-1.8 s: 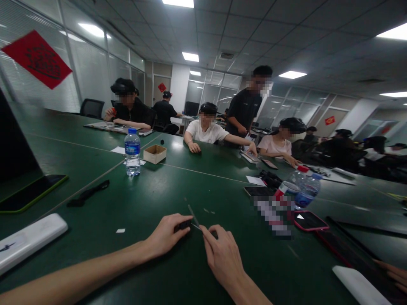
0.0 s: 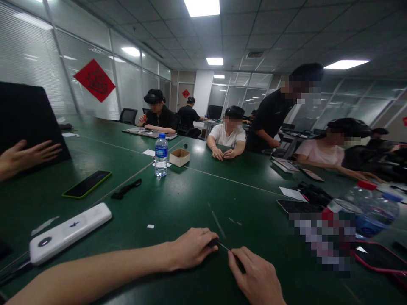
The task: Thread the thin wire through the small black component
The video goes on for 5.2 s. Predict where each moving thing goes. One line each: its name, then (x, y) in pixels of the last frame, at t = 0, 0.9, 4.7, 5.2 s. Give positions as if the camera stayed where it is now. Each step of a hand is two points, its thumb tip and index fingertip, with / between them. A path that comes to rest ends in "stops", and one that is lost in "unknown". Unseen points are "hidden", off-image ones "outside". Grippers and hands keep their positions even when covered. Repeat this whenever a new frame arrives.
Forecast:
thin metal wire tool with black handle: (231, 252) (233, 254) (223, 260) (224, 261)
right hand: (233, 253)/(231, 257) (233, 255)/(231, 257) (219, 258)/(217, 244) (222, 260)/(219, 243)

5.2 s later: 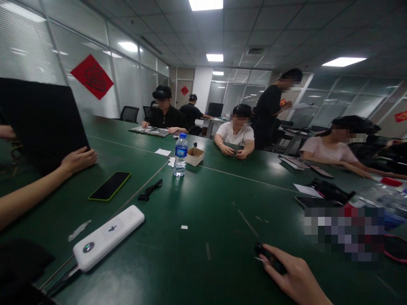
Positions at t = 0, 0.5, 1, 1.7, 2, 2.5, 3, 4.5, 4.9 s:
small black component: (259, 248) (261, 256) (252, 250) (243, 242) (240, 236) (244, 238) (243, 241) (241, 236) (241, 236)
thin metal wire tool with black handle: (266, 262) (269, 270) (263, 259) (268, 248) (264, 244) (268, 251) stops
right hand: (265, 261)/(258, 244) (270, 270)/(262, 250) (264, 261)/(254, 249) (275, 253)/(264, 245) (272, 253)/(261, 240) (270, 251)/(266, 255) (269, 253)/(267, 258) (272, 254)/(271, 259) (270, 254)/(267, 257)

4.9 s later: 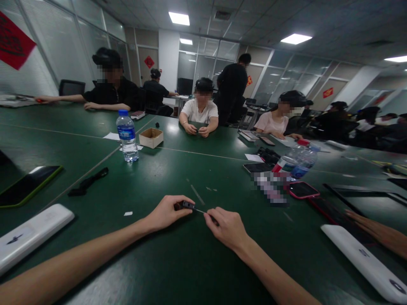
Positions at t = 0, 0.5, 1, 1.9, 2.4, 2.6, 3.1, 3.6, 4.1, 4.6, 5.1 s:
small black component: (185, 205) (185, 208) (186, 211) (186, 210) (186, 210) (186, 210) (188, 212) (189, 215) (188, 214) (186, 210) (187, 210)
thin metal wire tool with black handle: (207, 213) (206, 214) (205, 216) (206, 215) (205, 215) (206, 215) (207, 217) (199, 232) (209, 214) stops
left hand: (191, 212)/(195, 204) (191, 212)/(195, 205) (190, 213)/(195, 206) (191, 213)/(194, 209) (190, 213)/(193, 209) (190, 213)/(193, 210) (190, 216)/(195, 210) (191, 218)/(195, 213) (192, 218)/(196, 211) stops
right hand: (207, 215)/(207, 217) (206, 215)/(207, 217) (205, 217)/(207, 219) (206, 216)/(207, 217) (206, 216)/(208, 218) (206, 217)/(207, 217) (207, 218)/(208, 219) (200, 230)/(202, 232) (208, 213)/(210, 217) stops

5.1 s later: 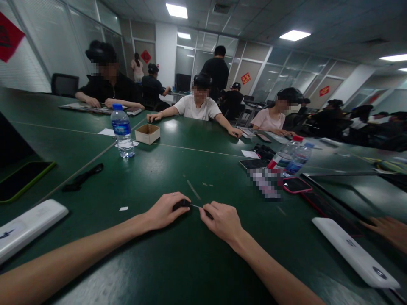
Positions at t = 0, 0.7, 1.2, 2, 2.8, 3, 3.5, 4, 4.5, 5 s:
thin metal wire tool with black handle: (203, 209) (202, 210) (204, 208) (201, 208) (201, 209) (201, 211) (197, 219) (203, 208) (202, 208) (202, 211)
right hand: (203, 209)/(204, 212) (204, 212)/(204, 212) (205, 209)/(205, 209) (202, 209)/(202, 210) (202, 210)/(202, 212) (202, 212)/(202, 213) (197, 219)/(199, 220) (203, 209)/(204, 211) stops

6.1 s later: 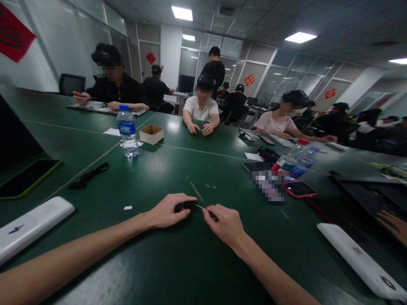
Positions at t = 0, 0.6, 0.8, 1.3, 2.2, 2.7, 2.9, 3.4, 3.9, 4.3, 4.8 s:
small black component: (188, 205) (189, 202) (189, 203) (188, 205) (186, 203) (185, 205) (186, 207) (187, 200) stops
left hand: (189, 211)/(198, 200) (189, 207)/(197, 196) (190, 208)/(198, 195) (193, 216)/(193, 199) (190, 206)/(191, 201) (188, 209)/(189, 206) (188, 211)/(190, 206) (189, 204)/(187, 198) (188, 201)/(188, 194) (188, 202)/(190, 194) (189, 203)/(191, 196)
right hand: (205, 211)/(206, 213) (207, 208)/(207, 212) (207, 208)/(206, 212) (206, 209)/(206, 213) (205, 210)/(206, 213) (205, 212)/(205, 214) (204, 217)/(204, 218) (210, 208)/(207, 207) (208, 208)/(205, 203) stops

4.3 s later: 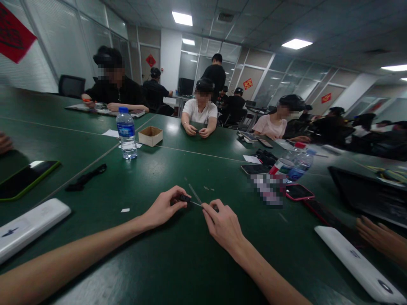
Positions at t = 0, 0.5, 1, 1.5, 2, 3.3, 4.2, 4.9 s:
small black component: (182, 199) (182, 201) (183, 203) (182, 206) stops
thin metal wire tool with black handle: (204, 206) (204, 207) (204, 210) (205, 212) (204, 215) (205, 212) (202, 213) (203, 214)
left hand: (186, 204)/(188, 196) (187, 205)/(189, 199) (187, 208)/(187, 203) (187, 212)/(189, 207) (187, 215)/(189, 209) (185, 212)/(188, 206) (182, 211)/(190, 205) (182, 213)/(189, 206)
right hand: (205, 211)/(203, 205) (205, 212)/(202, 206) (206, 214)/(202, 207) (207, 215)/(202, 210) (207, 220)/(200, 213) (207, 213)/(203, 210) (205, 215)/(200, 213) (204, 215)/(200, 213)

